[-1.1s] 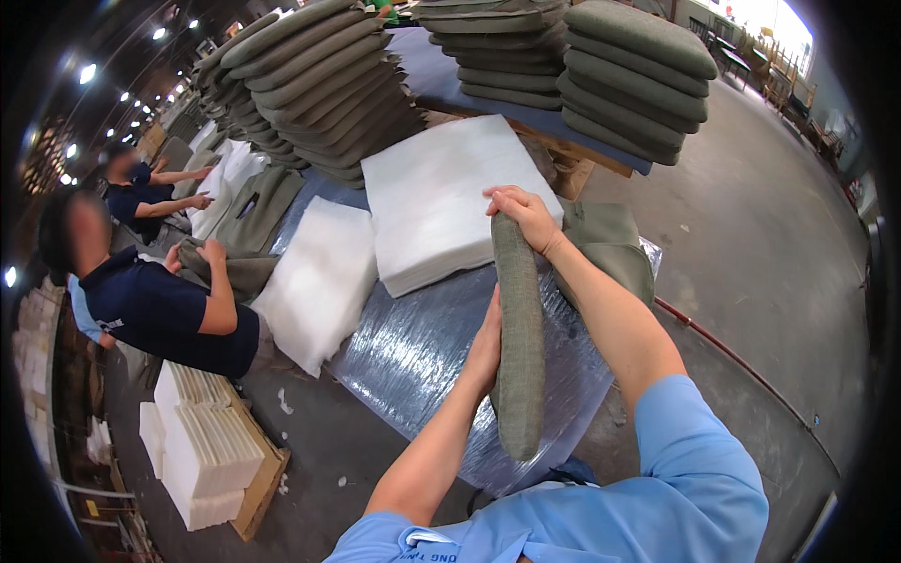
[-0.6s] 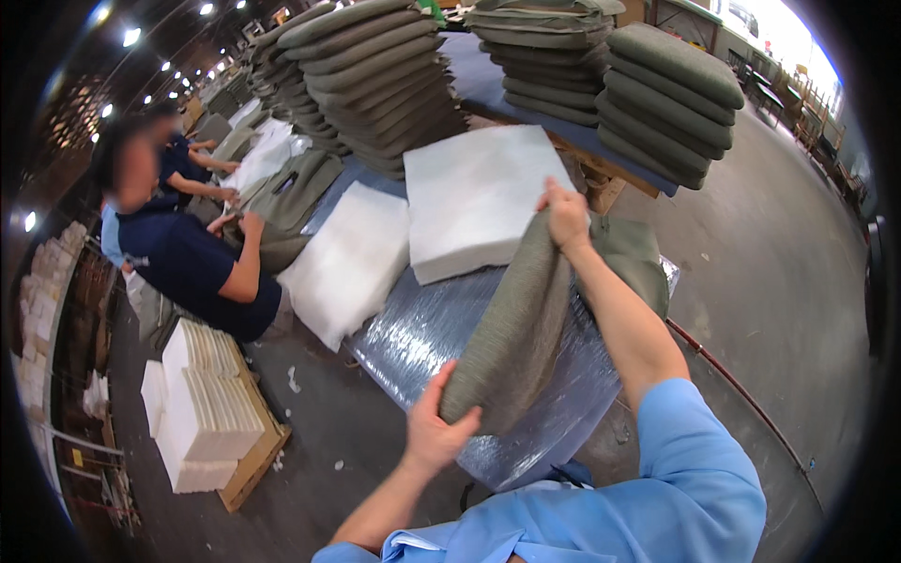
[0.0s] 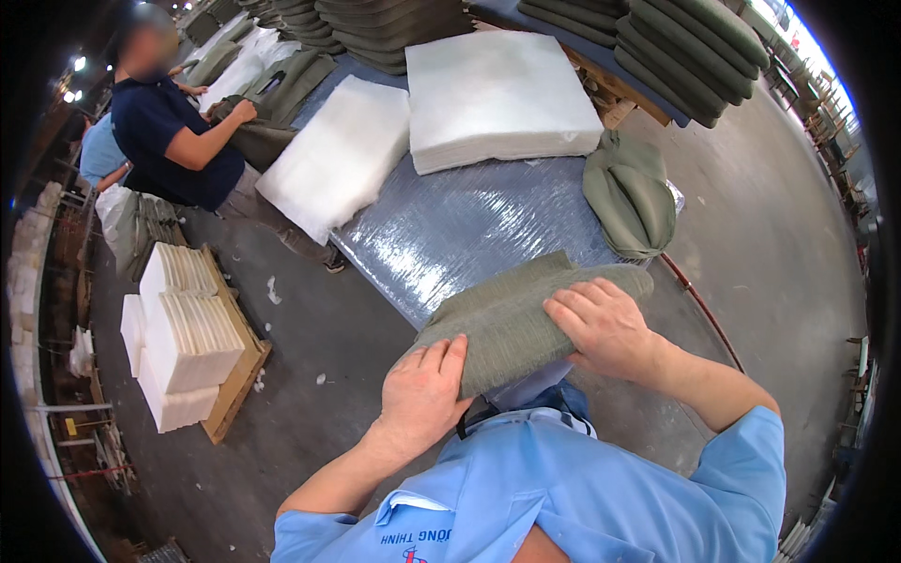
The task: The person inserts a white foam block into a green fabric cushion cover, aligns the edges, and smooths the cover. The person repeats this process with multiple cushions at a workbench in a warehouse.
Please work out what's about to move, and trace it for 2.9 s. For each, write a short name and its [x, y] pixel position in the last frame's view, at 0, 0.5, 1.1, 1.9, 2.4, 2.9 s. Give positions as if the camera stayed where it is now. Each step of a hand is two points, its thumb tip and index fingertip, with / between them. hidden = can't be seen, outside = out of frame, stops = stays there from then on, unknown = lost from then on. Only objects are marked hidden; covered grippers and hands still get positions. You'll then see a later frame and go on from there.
green fabric-covered cushion: [518, 324] [525, 368] [527, 377] [522, 390] [520, 380] [519, 367]
left hand: [468, 395]/[459, 338] [491, 373]/[494, 342] [477, 306]/[471, 295] [477, 290]/[470, 295] [477, 289]/[470, 294] [477, 295]/[468, 283]
right hand: [569, 354]/[553, 305] [535, 332]/[529, 320] [505, 281]/[506, 272] [490, 291]/[501, 290] [490, 288]/[499, 284] [495, 296]/[496, 281]

